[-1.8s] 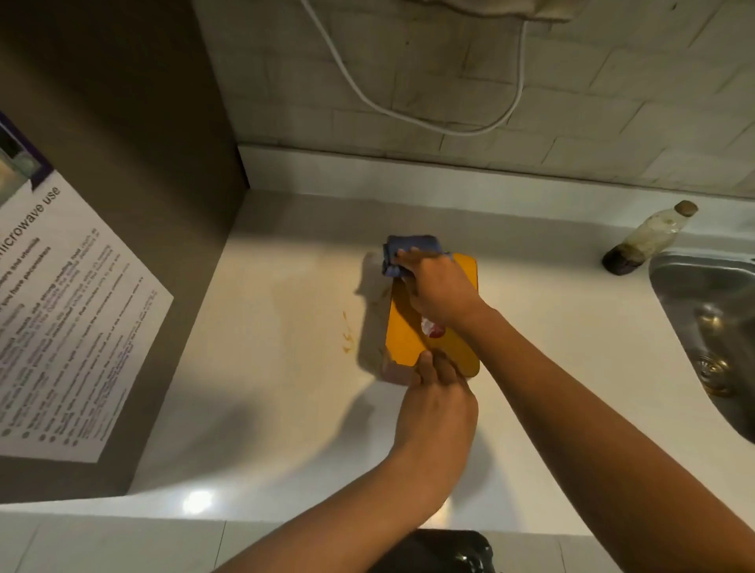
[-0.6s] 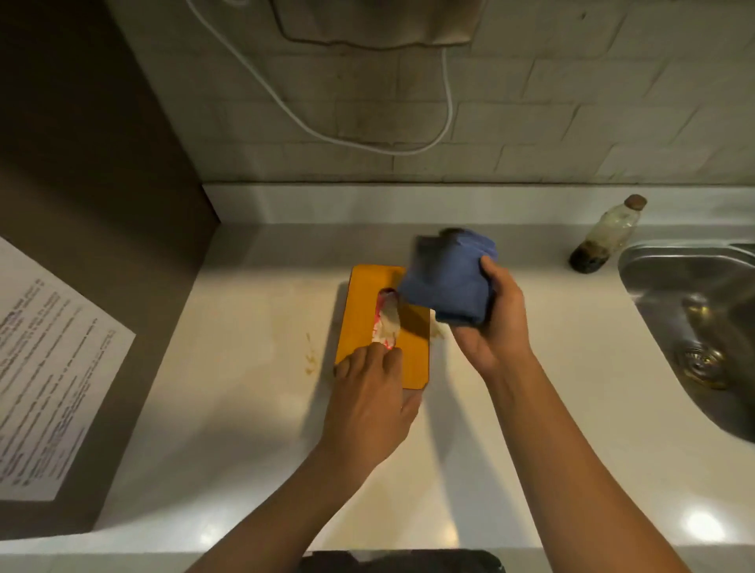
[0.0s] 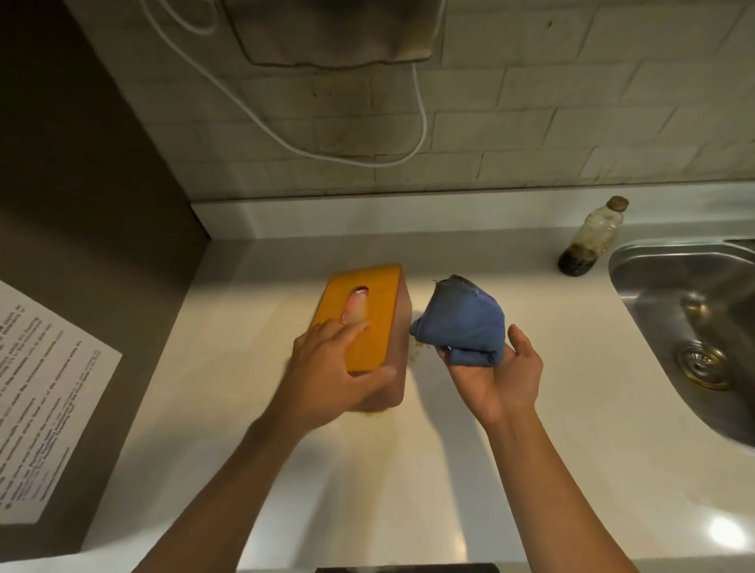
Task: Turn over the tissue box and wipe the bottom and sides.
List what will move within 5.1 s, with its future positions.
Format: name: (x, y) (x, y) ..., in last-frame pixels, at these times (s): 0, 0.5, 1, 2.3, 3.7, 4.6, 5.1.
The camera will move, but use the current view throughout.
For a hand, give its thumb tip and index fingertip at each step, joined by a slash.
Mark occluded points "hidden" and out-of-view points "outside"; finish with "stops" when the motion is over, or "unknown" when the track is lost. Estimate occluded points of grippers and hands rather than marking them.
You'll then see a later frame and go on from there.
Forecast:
reddish-brown tissue box with orange lid: (361, 337) (353, 349) (338, 327) (346, 325) (350, 334) (362, 390) (367, 384)
blue rag: (461, 320) (469, 323) (460, 318) (373, 308) (393, 298) (407, 348) (414, 349)
left hand: (392, 365)/(365, 316) (307, 344)/(323, 322) (261, 343)/(284, 319) (263, 315)/(284, 319) (264, 309)/(288, 321) (298, 356)/(324, 364) (301, 350)/(331, 353)
right hand: (501, 326)/(468, 309) (497, 318)/(479, 310) (481, 312)/(469, 315) (365, 348)/(363, 307) (374, 319)/(362, 284) (406, 358)/(393, 332) (406, 372)/(396, 340)

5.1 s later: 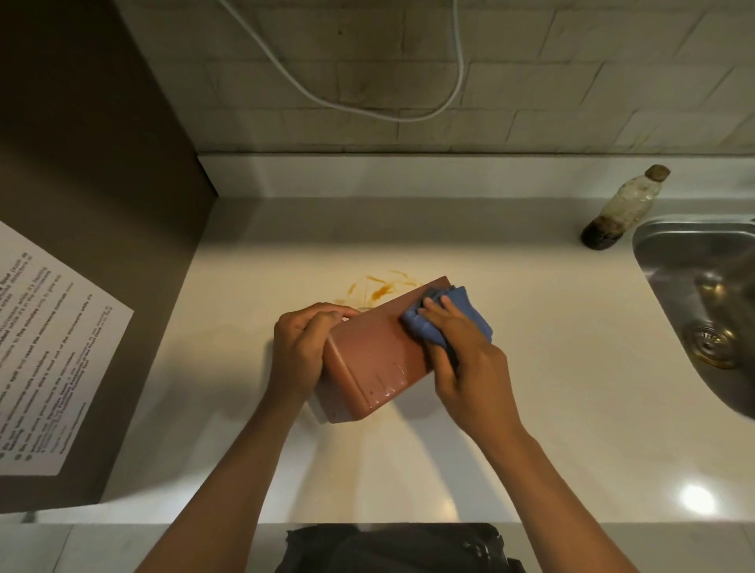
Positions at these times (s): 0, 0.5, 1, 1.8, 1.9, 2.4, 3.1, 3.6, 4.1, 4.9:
reddish-brown tissue box with orange lid: (390, 350) (386, 351) (387, 345) (381, 339) (381, 338) (385, 333) (383, 336) stops
blue rag: (446, 315) (440, 301) (435, 286) (413, 290) (401, 288) (377, 301) (387, 293) (381, 291) (386, 306) (422, 322)
left hand: (328, 312)/(358, 317) (326, 317)/(352, 327) (334, 306)/(349, 328) (327, 298)/(333, 323) (328, 295)/(328, 321) (331, 293)/(344, 313) (320, 274)/(339, 314) (315, 267)/(348, 308) (323, 273)/(348, 316) (335, 285)/(348, 314)
right hand: (436, 338)/(427, 305) (437, 315)/(423, 289) (441, 295)/(422, 280) (416, 300)/(396, 281) (391, 298)/(374, 292) (361, 328)/(342, 312) (380, 303)/(362, 296) (368, 302)/(347, 298) (360, 312)/(343, 317) (405, 345)/(395, 322)

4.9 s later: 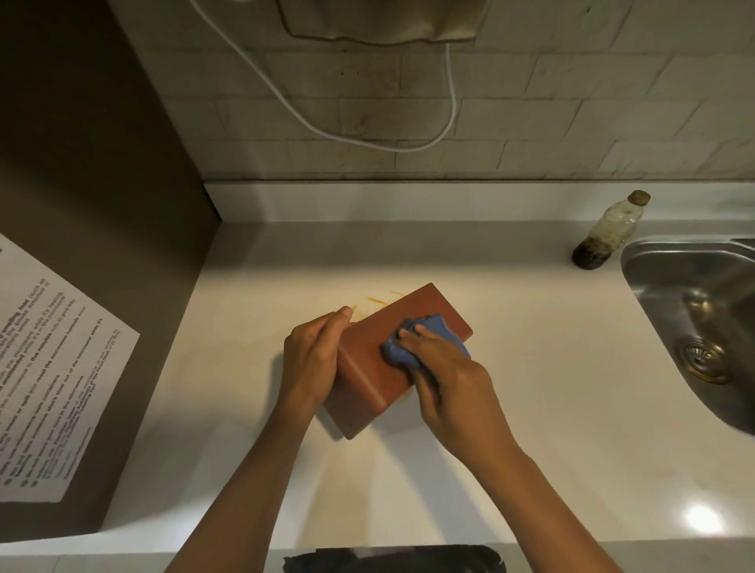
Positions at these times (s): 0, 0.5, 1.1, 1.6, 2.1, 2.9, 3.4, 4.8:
reddish-brown tissue box with orange lid: (393, 357) (393, 354) (399, 356) (397, 355) (394, 364) (406, 370) (412, 359) (400, 312)
blue rag: (425, 341) (417, 351) (434, 342) (438, 330) (431, 294) (457, 295) (497, 297) (472, 280)
left hand: (341, 307)/(352, 335) (346, 309)/(347, 339) (347, 313)/(347, 343) (347, 310)/(348, 339) (353, 321)/(353, 348) (412, 334)/(404, 323) (423, 327)/(397, 322) (410, 369)/(352, 274)
right hand: (409, 364)/(399, 342) (408, 384)/(395, 352) (427, 364)/(412, 337) (426, 345)/(413, 327) (439, 297)/(425, 293) (463, 294)/(445, 285) (505, 297)/(489, 293) (475, 286)/(464, 259)

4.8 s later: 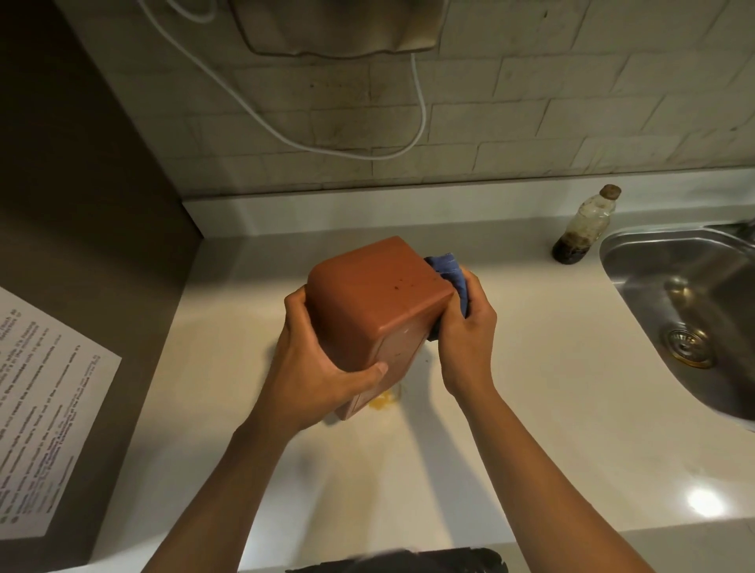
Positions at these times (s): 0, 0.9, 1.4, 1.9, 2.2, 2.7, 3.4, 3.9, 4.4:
reddish-brown tissue box with orange lid: (377, 320) (355, 293) (352, 299) (349, 298) (347, 299) (348, 300) (339, 300) stops
blue rag: (448, 284) (428, 274) (411, 274) (399, 282) (409, 283) (398, 280) (383, 299) (386, 285) (368, 274)
left hand: (389, 377)/(327, 286) (372, 367)/(305, 269) (372, 371)/(306, 277) (373, 373)/(309, 275) (367, 371)/(300, 275) (368, 374)/(301, 277) (361, 364)/(300, 275) (360, 365)/(302, 270) (355, 363)/(302, 269)
right hand: (451, 289)/(439, 263) (437, 297)/(431, 262) (418, 296)/(402, 266) (411, 309)/(397, 278) (422, 298)/(408, 274) (404, 304)/(392, 276) (382, 323)/(372, 297) (390, 308)/(372, 283) (364, 288)/(352, 272)

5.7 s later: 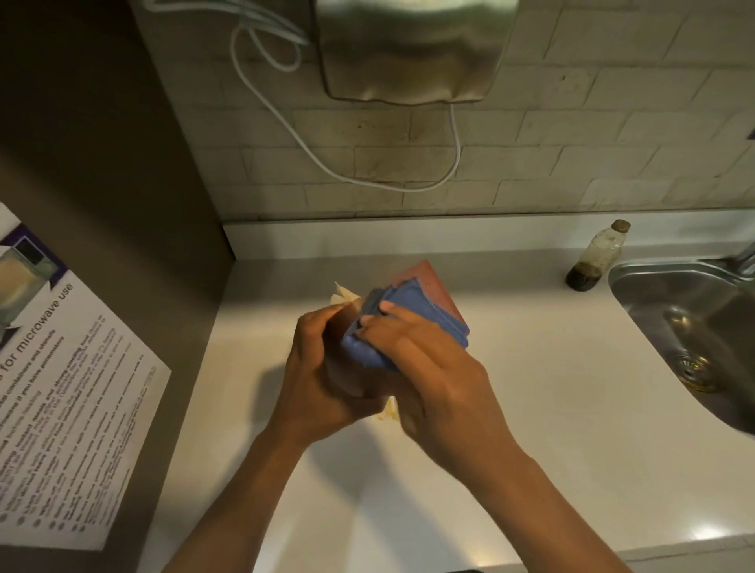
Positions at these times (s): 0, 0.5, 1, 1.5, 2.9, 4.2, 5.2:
reddish-brown tissue box with orange lid: hidden (408, 314) (418, 328) (419, 324) (394, 320) (363, 320) (394, 345)
blue rag: hidden (436, 300) (447, 310) (426, 315) (423, 262) (439, 331) (476, 309)

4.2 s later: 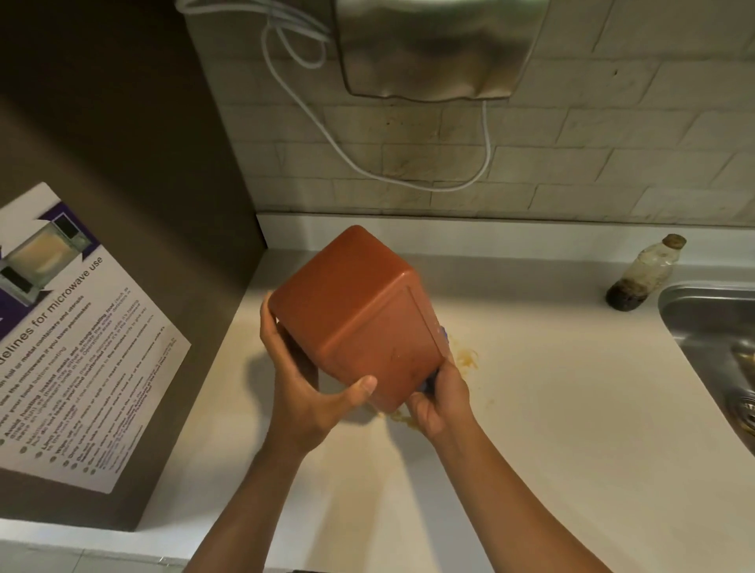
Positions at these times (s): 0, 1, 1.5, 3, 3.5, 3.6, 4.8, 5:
reddish-brown tissue box with orange lid: (360, 317) (385, 344) (352, 346) (344, 369) (368, 377) stops
blue rag: (442, 337) (483, 318) (497, 334) (462, 359) (452, 361) (450, 359) (412, 374) (433, 358)
left hand: (375, 372)/(289, 293) (361, 407)/(323, 304) (342, 418)/(278, 330) (341, 431)/(279, 358) (364, 437)/(316, 357) (364, 429)/(318, 346) (361, 433)/(316, 346) (357, 436)/(318, 348)
right hand: (423, 334)/(416, 334) (473, 329)/(471, 313) (506, 330)/(498, 311) (475, 351)/(464, 329) (449, 356)/(440, 341) (443, 359)/(435, 345) (417, 391)/(395, 368) (434, 365)/(414, 346)

